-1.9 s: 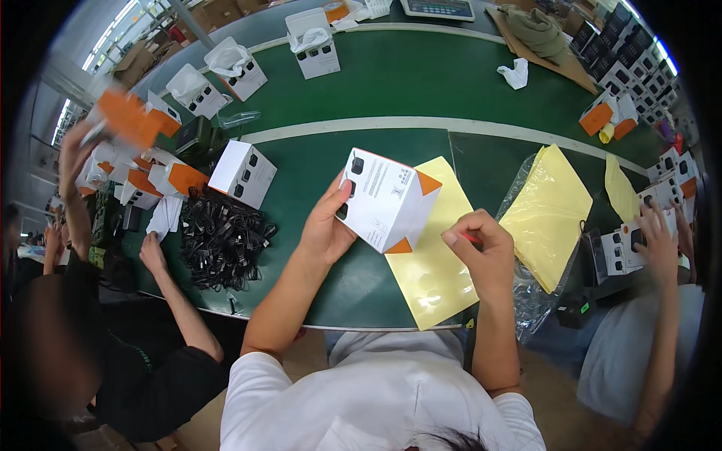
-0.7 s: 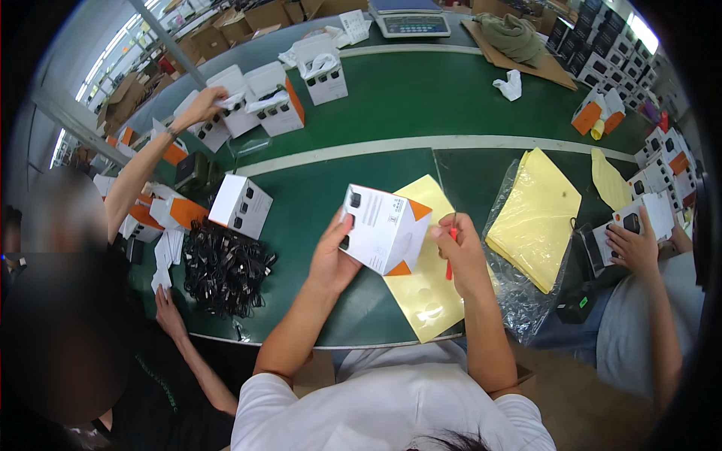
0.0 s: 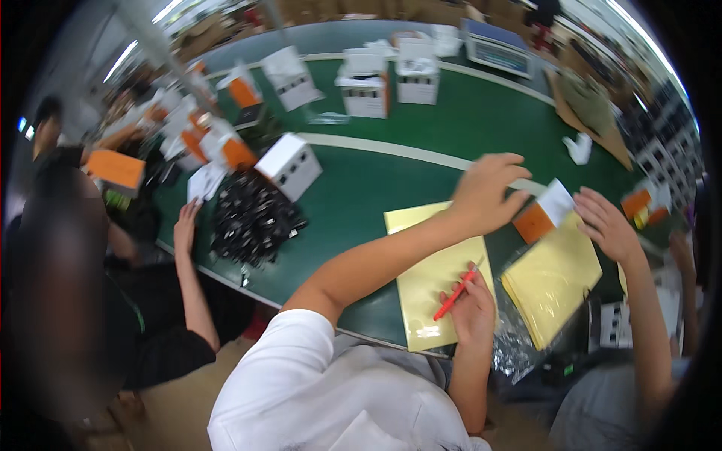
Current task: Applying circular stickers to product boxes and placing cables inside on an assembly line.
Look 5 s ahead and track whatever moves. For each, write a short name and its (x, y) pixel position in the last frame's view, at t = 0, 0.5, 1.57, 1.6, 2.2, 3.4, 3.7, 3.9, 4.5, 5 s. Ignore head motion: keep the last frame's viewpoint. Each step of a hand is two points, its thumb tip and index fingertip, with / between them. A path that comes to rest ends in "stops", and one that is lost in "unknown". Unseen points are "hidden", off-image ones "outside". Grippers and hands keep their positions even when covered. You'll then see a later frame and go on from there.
white and orange product box: (289, 166) (321, 162) (425, 204) stops
red utility knife: (456, 293) (444, 293) (457, 310) (457, 310) (471, 304) (466, 223) (468, 218) (479, 208) (454, 209) (453, 222)
left hand: (523, 200)/(526, 176) (319, 180)/(321, 151) (426, 317)/(446, 270) (427, 318)/(447, 270) (429, 327)/(445, 270) (421, 217)/(418, 208) (419, 215)/(421, 211) (421, 215)/(420, 208) (422, 220)/(416, 195) (420, 221)/(416, 190)
right hand: (468, 283)/(470, 261) (446, 282)/(448, 256) (455, 312)/(456, 307) (454, 313)/(457, 308) (453, 305)/(467, 303) (434, 214)/(452, 214) (436, 217)/(461, 211) (462, 214)/(484, 209) (436, 212)/(449, 213) (433, 219)/(439, 215)

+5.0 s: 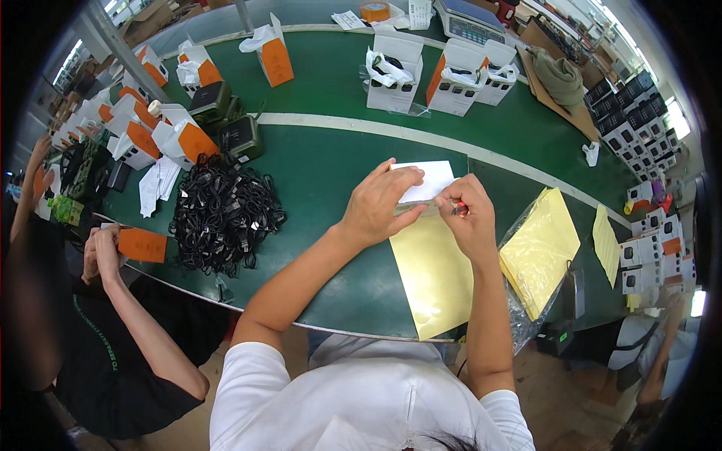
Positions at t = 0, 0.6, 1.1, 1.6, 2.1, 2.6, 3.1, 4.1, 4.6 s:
white and orange product box: (423, 187) (420, 191) (423, 188) (424, 186) (423, 184) (416, 188) (415, 183) (412, 175) (414, 175)
red utility knife: (458, 209) (465, 204) (455, 211) (452, 213) (452, 207) (456, 200) (455, 197) (479, 220) (469, 305)
left hand: (421, 207)/(421, 176) (421, 192)/(428, 193) (417, 193)/(422, 191) (420, 193)/(424, 182) (423, 192)/(427, 182) (426, 190)/(429, 166) (423, 175)/(432, 168) (415, 193)/(419, 182) (423, 306)/(442, 274)
right hand: (437, 205)/(443, 202) (451, 203)/(448, 178) (441, 211)/(438, 178) (425, 213)/(432, 189) (432, 198)/(436, 192) (437, 190)/(443, 188) (436, 186)/(447, 182) (472, 235)/(471, 212) (469, 309)/(466, 301)

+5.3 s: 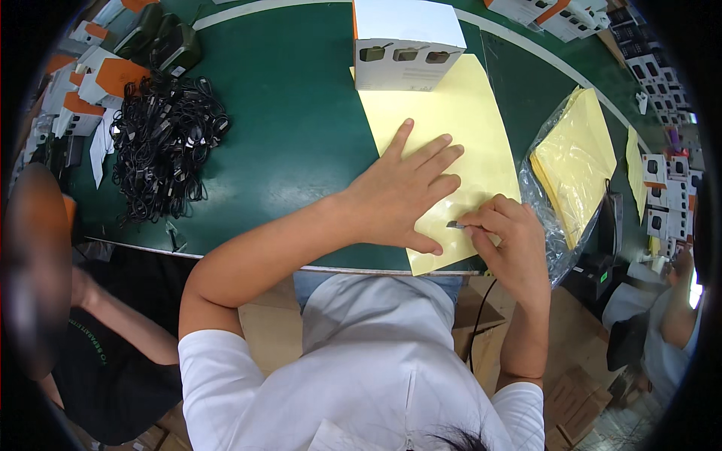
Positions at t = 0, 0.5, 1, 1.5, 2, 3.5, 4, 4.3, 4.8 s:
white and orange product box: (404, 45) (404, 45) (396, 48) (388, 124) (394, 159) (545, 57) stops
white and orange product box: hidden hidden hidden hidden hidden outside outside (431, 140) (399, 186)
red utility knife: (474, 227) (493, 229) (521, 234) (519, 216) (498, 222) (482, 177) (491, 179) (504, 169) (507, 205)
yellow sticker sheet: (444, 167) (439, 160) (444, 149) stops
left hand: (437, 247)/(449, 182) (437, 251)/(444, 176) (407, 64)/(428, 18) (332, 87)/(370, 73) (331, 123)/(363, 103) outside outside (387, 166)/(386, 86) (372, 227)/(390, 198)
right hand: (473, 231)/(471, 223) (465, 229)/(480, 223) (489, 228)/(498, 222) (476, 199)/(486, 196) (458, 207)/(478, 203) (480, 197)/(497, 146) (488, 190)/(520, 146) (438, 202)/(513, 85) (407, 230)/(406, 152)

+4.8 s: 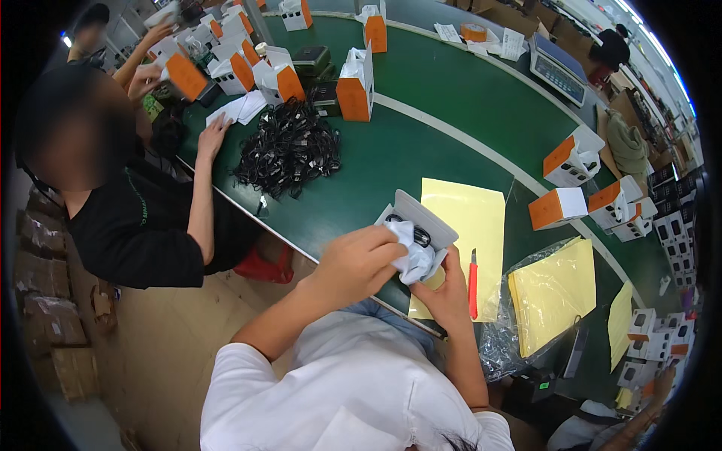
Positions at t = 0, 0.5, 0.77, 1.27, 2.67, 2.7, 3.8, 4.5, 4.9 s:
white and orange product box: (414, 239) (427, 228) (416, 220) (415, 225) (409, 226) (408, 224) (419, 225) (411, 221) (412, 222)
left hand: (391, 264)/(408, 251) (408, 261)/(418, 252) (402, 262)/(414, 245) (404, 276)/(413, 253) (396, 254)/(425, 217) (395, 252)/(424, 216) (398, 247)/(424, 222) (399, 259)/(422, 235) (401, 259)/(423, 240)
right hand: (409, 283)/(430, 239) (414, 273)/(429, 249) (424, 267)/(424, 248) (429, 255)/(460, 233) (409, 260)/(449, 211) (405, 261)/(448, 210) (424, 273)/(420, 256) (424, 257)/(432, 225) (428, 261)/(431, 222)

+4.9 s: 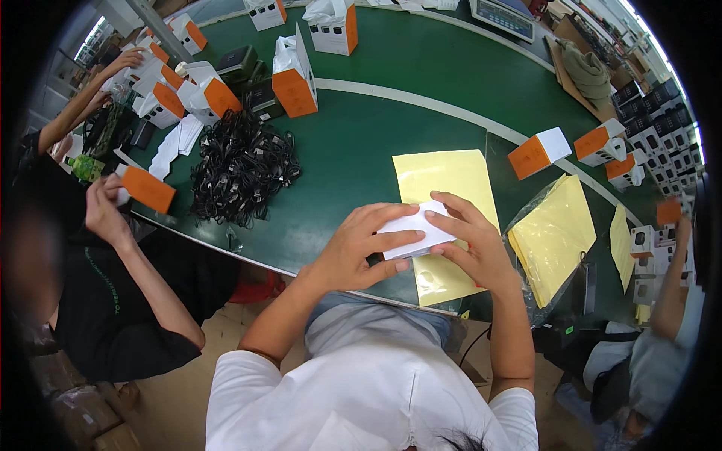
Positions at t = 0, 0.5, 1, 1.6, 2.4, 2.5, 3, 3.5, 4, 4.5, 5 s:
white and orange product box: (414, 231) (417, 230) (413, 232) (408, 233) (413, 206) (441, 167) (488, 151) stops
white and orange product box: (333, 26) (333, 26) (333, 26) (333, 26) (333, 26) (333, 26) (390, 33) (399, 126) (390, 227) (399, 215) (392, 213)
left hand: (405, 262)/(424, 238) (406, 258)/(422, 233) (402, 260)/(420, 238) (397, 267)/(408, 257) (386, 233)/(399, 210) (390, 178)/(392, 139) (383, 53)/(365, 20) (390, 175)/(383, 116) (361, 230)/(373, 207) (386, 248)/(392, 239) (380, 265)/(392, 256)
right hand: (433, 254)/(426, 215) (426, 253)/(428, 212) (440, 253)/(424, 224) (429, 259)/(425, 228) (425, 235)/(434, 199) (450, 199)/(471, 162) (481, 213)/(505, 179) (411, 226)/(472, 168) (401, 252)/(456, 205) (420, 258)/(414, 243) (417, 249)/(409, 232)

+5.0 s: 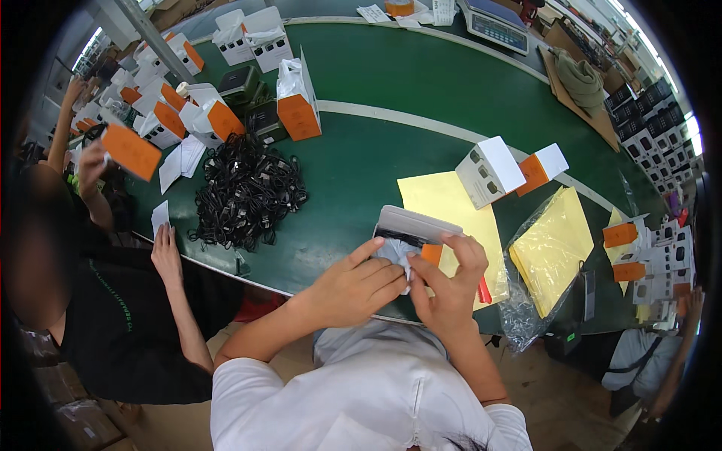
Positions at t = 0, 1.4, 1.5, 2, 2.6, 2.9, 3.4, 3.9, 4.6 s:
white and orange product box: (413, 246) (414, 245) (413, 243) (409, 252) (410, 252) (410, 252) (406, 258) (479, 189) (476, 189)
white and orange product box: (267, 43) (267, 43) (267, 43) (267, 43) (267, 43) (267, 43) (267, 43) (267, 43) (402, 154)
left hand: (391, 288)/(402, 279) (378, 272)/(377, 257) (383, 274)/(393, 266) (387, 255)/(410, 243) (393, 273)/(409, 250) (393, 272)/(408, 258) (388, 279)/(400, 268) (411, 124)/(397, 89) (414, 201)/(348, 145)
right hand: (426, 271)/(419, 256) (418, 282)/(421, 271) (420, 278)/(422, 269) (433, 267)/(437, 242) (422, 278)/(424, 251) (424, 277)/(422, 252) (425, 283)/(414, 268) (469, 221)/(485, 202) (410, 256)/(462, 210)

